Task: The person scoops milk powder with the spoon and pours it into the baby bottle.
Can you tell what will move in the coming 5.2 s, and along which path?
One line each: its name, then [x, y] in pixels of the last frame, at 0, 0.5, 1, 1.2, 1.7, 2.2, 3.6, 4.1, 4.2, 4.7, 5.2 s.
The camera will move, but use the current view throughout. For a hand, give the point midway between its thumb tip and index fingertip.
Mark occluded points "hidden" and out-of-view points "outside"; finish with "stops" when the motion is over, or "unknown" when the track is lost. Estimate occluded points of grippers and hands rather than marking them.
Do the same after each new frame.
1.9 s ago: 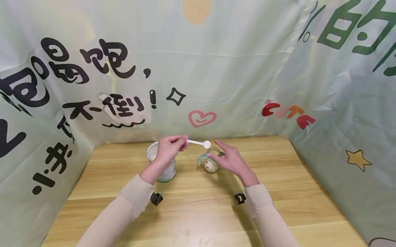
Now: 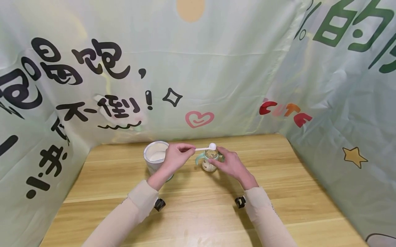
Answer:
white plastic measuring spoon: [206, 148] [206, 148] [205, 147] [203, 146] [196, 140] [184, 138] [153, 141] [149, 144] [149, 145] [148, 148] [150, 150]
left hand: [198, 150] [197, 150] [196, 147] [195, 145] [187, 138] [173, 135] [141, 139] [137, 142] [136, 142] [137, 145] [143, 148]
right hand: [216, 153] [216, 153] [215, 153] [215, 154] [213, 150] [205, 145] [181, 148] [175, 150] [174, 150] [171, 152] [169, 152]

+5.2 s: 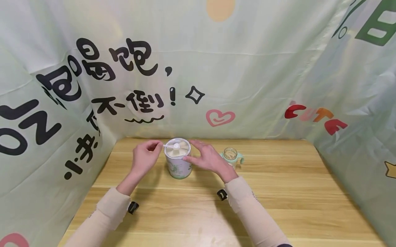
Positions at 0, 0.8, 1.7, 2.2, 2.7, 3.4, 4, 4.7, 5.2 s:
left hand: [165, 144] [169, 149] [176, 155] [177, 153] [167, 143] [160, 138] [160, 138] [159, 137] [163, 135]

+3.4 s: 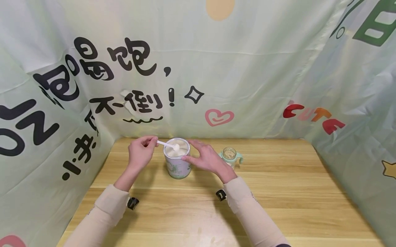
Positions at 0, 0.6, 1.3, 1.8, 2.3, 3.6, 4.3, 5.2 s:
white plastic measuring spoon: [168, 145] [169, 143] [170, 141] [173, 140] [179, 139] [200, 142] [211, 143] [220, 143]
left hand: [159, 138] [159, 138] [158, 137] [162, 135] [168, 135] [191, 137] [202, 138] [211, 139]

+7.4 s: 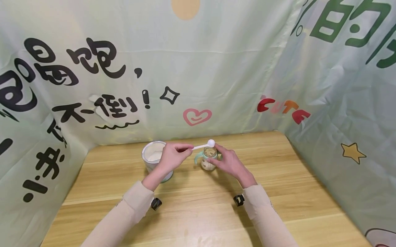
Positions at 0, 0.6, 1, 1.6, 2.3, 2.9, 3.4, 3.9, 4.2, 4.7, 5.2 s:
white plastic measuring spoon: [204, 146] [203, 145] [199, 143] [188, 139] [166, 138] [153, 140] [146, 144] [145, 149] [150, 150] [151, 152] [150, 155]
left hand: [196, 149] [195, 147] [190, 141] [178, 135] [155, 136] [140, 139] [133, 142] [135, 148] [141, 150] [146, 155] [146, 156]
right hand: [212, 152] [213, 152] [213, 152] [208, 147] [189, 145] [177, 148] [169, 149] [165, 150] stops

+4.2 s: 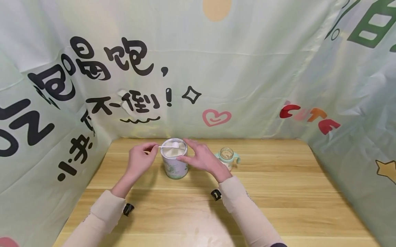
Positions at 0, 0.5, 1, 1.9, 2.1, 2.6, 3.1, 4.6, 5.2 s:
left hand: [161, 146] [165, 151] [165, 152] [170, 155] [171, 154] [169, 148] [160, 141] [171, 151] [173, 154]

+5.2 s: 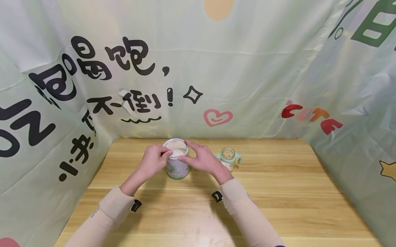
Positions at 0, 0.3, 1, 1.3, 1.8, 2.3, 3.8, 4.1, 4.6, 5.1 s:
white plastic measuring spoon: [169, 151] [168, 150] [166, 145] [166, 143] [170, 141] [182, 139] [217, 142] [219, 143] [221, 146] [221, 147]
left hand: [174, 155] [170, 147] [156, 138] [155, 139] [160, 137] [171, 136] [208, 138] [211, 140] [213, 142] [214, 145]

